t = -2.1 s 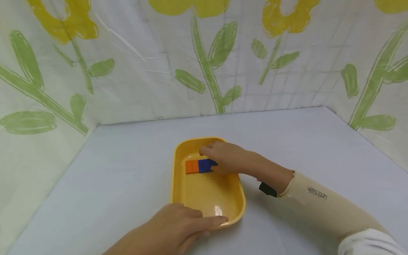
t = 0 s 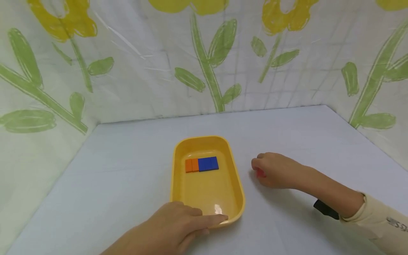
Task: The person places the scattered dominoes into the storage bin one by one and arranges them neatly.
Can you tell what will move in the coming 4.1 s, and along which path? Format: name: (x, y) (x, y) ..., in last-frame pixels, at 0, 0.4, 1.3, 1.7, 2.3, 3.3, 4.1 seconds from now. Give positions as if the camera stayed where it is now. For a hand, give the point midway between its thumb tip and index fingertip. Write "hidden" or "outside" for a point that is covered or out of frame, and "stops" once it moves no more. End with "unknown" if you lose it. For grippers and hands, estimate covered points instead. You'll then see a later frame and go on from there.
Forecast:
pink domino: (260, 173) (256, 167) (220, 176) (203, 186) (194, 192) (187, 179) (188, 178)
right hand: (256, 176) (253, 173) (218, 180) (200, 187) (190, 195) (197, 199) (228, 178)

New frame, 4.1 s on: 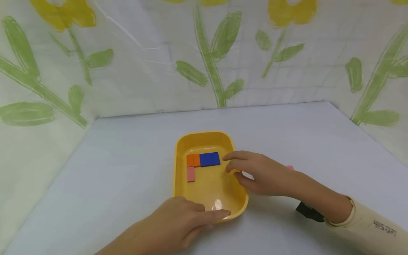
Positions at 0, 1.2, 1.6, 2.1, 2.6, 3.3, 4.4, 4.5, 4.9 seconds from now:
pink domino: hidden (278, 182) (279, 185) (276, 186) (255, 171) (219, 187) (200, 178) (198, 175) (197, 174)
right hand: (231, 175) (270, 185) (274, 189) (274, 191) (252, 175) (216, 187) (209, 207) (209, 203) (210, 200)

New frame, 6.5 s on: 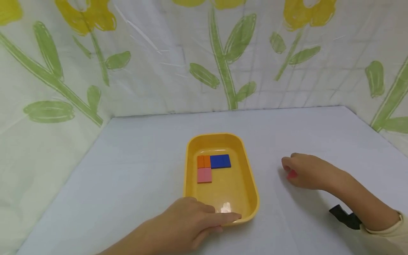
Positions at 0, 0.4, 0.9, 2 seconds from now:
pink domino: (292, 174) (284, 171) (251, 169) (221, 194)
right hand: (287, 177) (278, 173) (249, 175) (219, 196)

